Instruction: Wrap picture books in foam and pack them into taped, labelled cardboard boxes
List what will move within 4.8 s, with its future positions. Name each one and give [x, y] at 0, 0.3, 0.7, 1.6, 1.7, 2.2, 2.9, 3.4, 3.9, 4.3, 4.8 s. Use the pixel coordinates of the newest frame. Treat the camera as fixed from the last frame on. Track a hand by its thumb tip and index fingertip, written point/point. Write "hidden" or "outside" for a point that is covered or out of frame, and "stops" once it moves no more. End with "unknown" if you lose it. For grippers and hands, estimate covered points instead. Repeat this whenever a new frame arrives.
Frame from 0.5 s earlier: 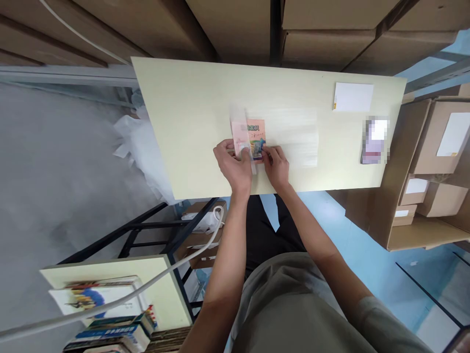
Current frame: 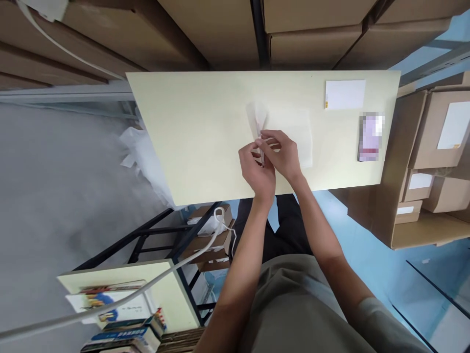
pink picture book: [258, 135] [266, 135] [274, 140] [297, 124] [305, 127] [285, 130] [165, 112] [152, 115] stops
white foam sheet: [278, 135] [279, 134] [277, 137] [296, 125] [302, 126] [284, 134] [157, 107] [150, 113] stops
left hand: [264, 148]/[259, 143] [279, 151]/[273, 140] [260, 144]/[254, 136] [303, 124]/[295, 120] [301, 123]/[295, 120] [278, 139]/[273, 133] [165, 123]/[167, 124] [135, 140]/[130, 126] [88, 345]/[87, 332] outside outside
right hand: [257, 138]/[257, 134] [272, 133]/[269, 133] [294, 135]/[291, 132] [305, 139]/[301, 134] [308, 142]/[307, 137] [298, 145]/[298, 143] [179, 131]/[188, 133] [190, 138]/[195, 132] [140, 261]/[145, 250] outside outside

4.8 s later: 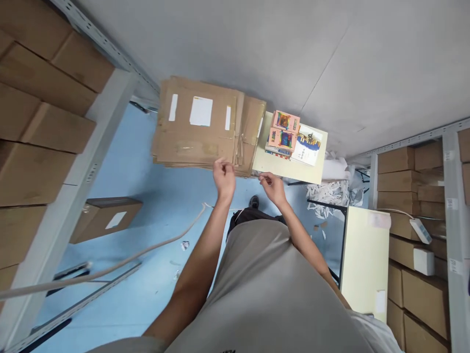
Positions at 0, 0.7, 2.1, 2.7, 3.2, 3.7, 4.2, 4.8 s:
narrow cardboard box: [250, 132] [240, 130] [382, 249] [392, 267] [392, 270] [389, 268] [385, 262] [377, 261]
left hand: [230, 162]/[229, 158] [215, 155]/[216, 156] [408, 239]/[390, 229] unknown
right hand: [259, 176]/[257, 177] [244, 170]/[242, 171] [398, 296]/[386, 292] [411, 307]/[397, 304] [413, 298]/[402, 295] [390, 280]/[392, 283] [395, 283]/[393, 283] [377, 277]/[378, 275]

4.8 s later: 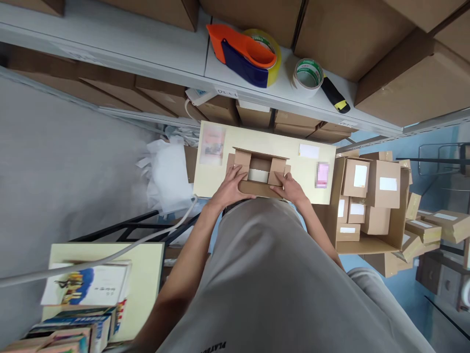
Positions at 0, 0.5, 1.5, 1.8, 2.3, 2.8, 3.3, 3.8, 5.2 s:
narrow cardboard box: [258, 173] [261, 174] [261, 174] [258, 173] [253, 174] [246, 178] [240, 181] stops
orange and blue tape dispenser: [245, 56] [245, 56] [245, 56] [245, 56] [245, 56] [245, 56] [242, 48] [242, 58] [238, 187]
left hand: [257, 195]/[249, 174] [246, 173]/[233, 146] [241, 165]/[237, 162] [238, 165]/[237, 155] [247, 159]/[255, 152] [244, 146]/[251, 138] [233, 108]/[243, 99] [232, 139]/[235, 130] [220, 177]/[228, 174]
right hand: [271, 188]/[275, 172] [283, 177]/[291, 163] [280, 171]/[288, 171] [279, 170]/[287, 170] [280, 168]/[284, 164] [276, 160]/[281, 155] [248, 83]/[257, 66] [242, 86]/[250, 77] [241, 204]/[243, 189]

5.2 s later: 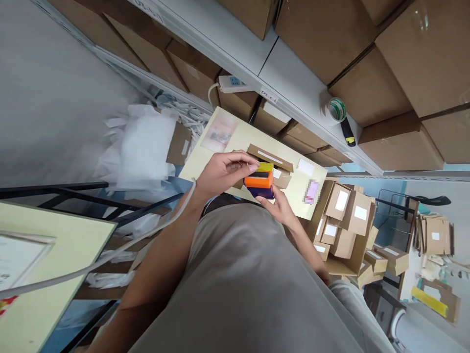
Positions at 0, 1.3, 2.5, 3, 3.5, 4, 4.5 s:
narrow cardboard box: [269, 165] [269, 165] [255, 172] [257, 173] [266, 177] [272, 180] [270, 180]
orange and blue tape dispenser: [260, 180] [288, 177] [273, 175] [275, 175] [299, 187] [307, 198] [295, 194]
left hand: [261, 166]/[258, 166] [246, 159]/[242, 161] [238, 159]/[234, 160] [240, 161]/[237, 159] [243, 164]/[241, 164] [245, 166]/[244, 167] [244, 167]/[242, 167]
right hand: [254, 197]/[254, 185] [286, 189]/[292, 191] [267, 181]/[280, 182] [265, 182]/[280, 182] [295, 192]/[303, 197] [302, 201]/[308, 206] [290, 196]/[292, 197]

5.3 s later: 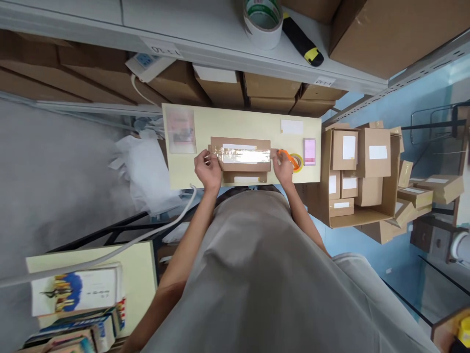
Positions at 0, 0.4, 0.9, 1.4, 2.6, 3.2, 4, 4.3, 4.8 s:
narrow cardboard box: [241, 157] [240, 158] [221, 146] [229, 150] [214, 145] [211, 146] [221, 145] [224, 147] [218, 145]
left hand: [213, 156]/[207, 150] [231, 156]/[218, 152] [193, 147]/[193, 142] [207, 174]/[209, 164] [178, 164]/[146, 142] [197, 165]/[207, 166] [201, 165]/[208, 165] [207, 163]/[209, 162] [181, 133]/[163, 131]
right hand: [274, 155]/[278, 153] [255, 155]/[266, 153] [248, 148]/[255, 142] [254, 165]/[255, 164] [258, 163]/[268, 156] [225, 147]/[228, 143] [255, 155]/[256, 142] [256, 152]/[258, 140] [234, 158]/[238, 150]

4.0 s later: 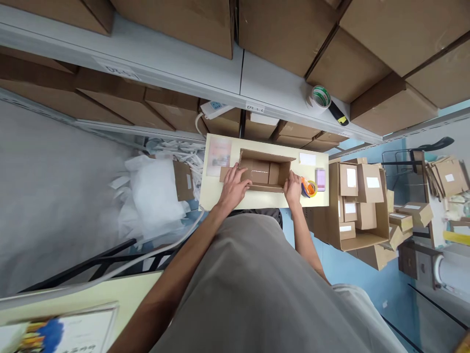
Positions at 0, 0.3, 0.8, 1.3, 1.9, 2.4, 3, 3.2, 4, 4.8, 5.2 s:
pink picture book: [219, 156] [219, 156] [220, 157] [215, 151] [273, 168] [259, 162] [257, 175] [265, 174] stops
white foam sheet: [219, 156] [219, 156] [220, 157] [214, 150] [272, 169] [259, 162] [257, 175] [265, 174] stops
left hand: [247, 186]/[252, 187] [252, 185]/[253, 184] [225, 159]/[208, 157] [210, 159]/[204, 156] [266, 176]/[260, 173] [248, 174]/[246, 164] [244, 178]/[242, 167] [233, 175]/[228, 164] [262, 181]/[256, 167] [254, 196]/[256, 175] [253, 188]/[251, 170]
right hand: [288, 180]/[288, 170] [288, 177]/[287, 168] [278, 181]/[277, 176] [275, 181]/[273, 178] [272, 169]/[275, 163] [273, 167]/[263, 160] [273, 174]/[268, 165] [298, 175]/[303, 167] [297, 171]/[304, 167] [274, 183]/[274, 172] [274, 194]/[278, 174]

